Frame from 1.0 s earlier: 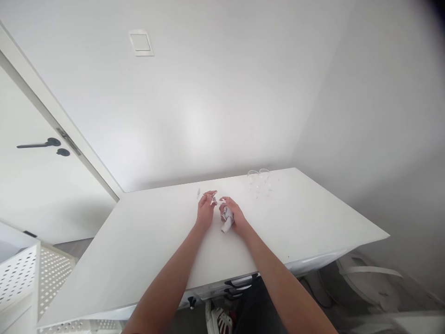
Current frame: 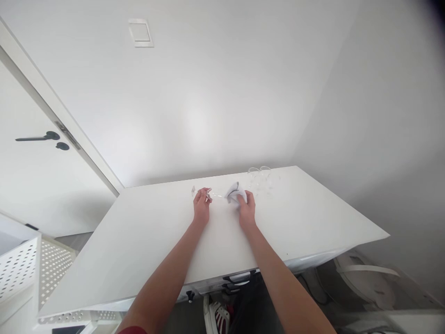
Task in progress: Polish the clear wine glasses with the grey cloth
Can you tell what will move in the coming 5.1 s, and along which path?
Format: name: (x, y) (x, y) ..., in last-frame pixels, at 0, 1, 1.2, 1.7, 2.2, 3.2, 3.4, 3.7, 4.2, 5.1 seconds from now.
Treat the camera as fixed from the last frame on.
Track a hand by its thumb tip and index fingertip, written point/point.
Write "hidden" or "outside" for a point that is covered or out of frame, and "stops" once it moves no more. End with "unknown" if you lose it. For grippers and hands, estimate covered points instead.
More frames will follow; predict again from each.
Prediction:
grey cloth: (235, 194) (218, 202) (221, 203) (221, 203) (226, 199) (231, 201) (232, 199) (235, 198) (239, 197) (242, 194)
clear wine glass: (211, 196) (214, 196) (214, 196) (215, 195) (220, 195) (223, 196) (223, 197) (224, 196) (225, 197) (230, 195)
left hand: (204, 190)/(209, 191) (210, 191)/(215, 193) (214, 193)/(215, 192) (217, 195)/(220, 193) (220, 197)/(222, 191) (217, 194)/(222, 190) (215, 192)/(223, 193) (217, 194)/(225, 191) (211, 190)/(223, 194) (218, 208)/(221, 205)
right hand: (239, 196)/(241, 193) (218, 211)/(224, 188) (220, 209)/(222, 189) (222, 210)/(221, 191) (227, 210)/(226, 192) (232, 201)/(233, 191) (231, 201)/(234, 193) (232, 200)/(238, 193) (237, 197)/(244, 193) (247, 194)/(249, 194)

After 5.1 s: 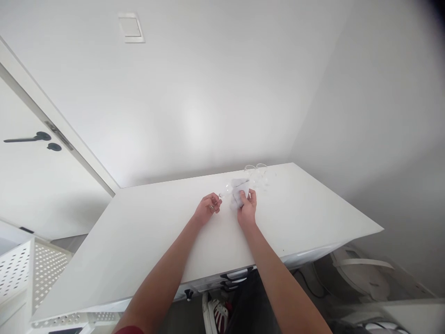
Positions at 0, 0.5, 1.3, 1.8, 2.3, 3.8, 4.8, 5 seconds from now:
grey cloth: (238, 192) (236, 197) (234, 199) (232, 199) (241, 197) (229, 199) stops
clear wine glass: (227, 193) (227, 195) (228, 195) (229, 197) (233, 201) (222, 196) (221, 189) (221, 188)
left hand: (215, 207)/(217, 203) (215, 205)/(217, 204) (221, 204)/(224, 206) (222, 204)/(223, 206) (222, 212)/(225, 216) (222, 199)/(221, 201) (218, 196)/(220, 197) (223, 200)/(221, 197)
right hand: (243, 192)/(246, 192) (239, 192)/(235, 191) (241, 188)/(230, 188) (229, 197)/(234, 183) (240, 194)/(235, 194) (231, 194)/(229, 193) (227, 195)/(226, 202) (226, 197)/(230, 198)

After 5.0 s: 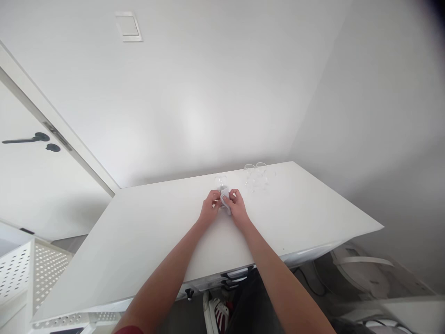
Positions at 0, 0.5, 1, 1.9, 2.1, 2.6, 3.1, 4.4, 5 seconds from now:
grey cloth: (225, 198) (224, 213) (218, 214) (218, 204) (230, 203) (228, 206) (226, 207) hidden hidden
clear wine glass: (220, 187) (215, 198) (211, 195) (209, 194) (210, 192) (214, 194) (213, 194) (214, 192) (239, 182)
left hand: (222, 200)/(221, 197) (209, 190)/(211, 188) (212, 193)/(210, 185) (209, 191)/(207, 183) (207, 190)/(204, 182) (219, 199)/(212, 184) (218, 198)/(212, 184) (214, 194)/(206, 181) (210, 192)/(213, 190)
right hand: (225, 196)/(229, 197) (224, 200)/(224, 199) (214, 208)/(213, 205) (216, 204)/(218, 205) (229, 194)/(228, 197) (226, 198)/(228, 200) (224, 199)/(226, 200) (218, 211)/(215, 206) (236, 203)/(236, 193)

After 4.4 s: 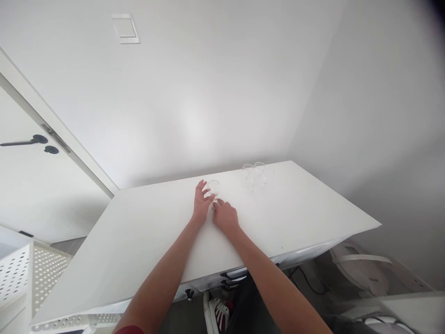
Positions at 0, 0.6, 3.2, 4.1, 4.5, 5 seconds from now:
clear wine glass: (213, 192) (238, 181) stops
left hand: (213, 193)/(205, 181) (209, 192)/(212, 190) unknown
right hand: (217, 211)/(214, 206) (235, 202)/(235, 193) (214, 204)/(209, 203) (247, 170)/(249, 167) (245, 172)/(245, 167) (251, 173)/(244, 170)

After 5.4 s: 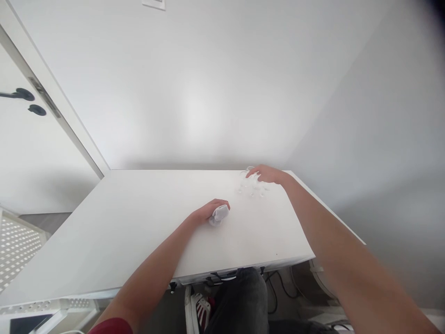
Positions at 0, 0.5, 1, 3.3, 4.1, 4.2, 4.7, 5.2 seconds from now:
grey cloth: (220, 215) (220, 215) (210, 229) (222, 196) (256, 192) (253, 192) (242, 191) (240, 192)
clear wine glass: (252, 177) (250, 177) (236, 177) hidden hidden hidden hidden hidden
left hand: (227, 209)/(225, 213) (227, 209)/(225, 213) (228, 231)/(220, 234) (220, 192)/(218, 191) (215, 197)/(213, 203) (211, 198)/(210, 203) (199, 206)/(189, 200) (197, 192)/(185, 189)

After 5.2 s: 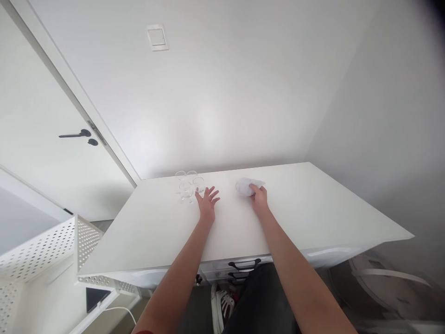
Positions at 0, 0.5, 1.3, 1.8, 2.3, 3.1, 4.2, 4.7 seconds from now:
clear wine glass: (200, 189) (234, 180) (234, 182) (240, 183) (242, 183) (243, 184) (242, 183) (246, 181)
left hand: (207, 188)/(199, 188) (233, 179)/(232, 175) (235, 181)/(234, 176) (238, 182)/(242, 177) (236, 181)/(239, 176) (242, 183)/(239, 177) (240, 182)/(240, 179) (243, 184)/(243, 177)

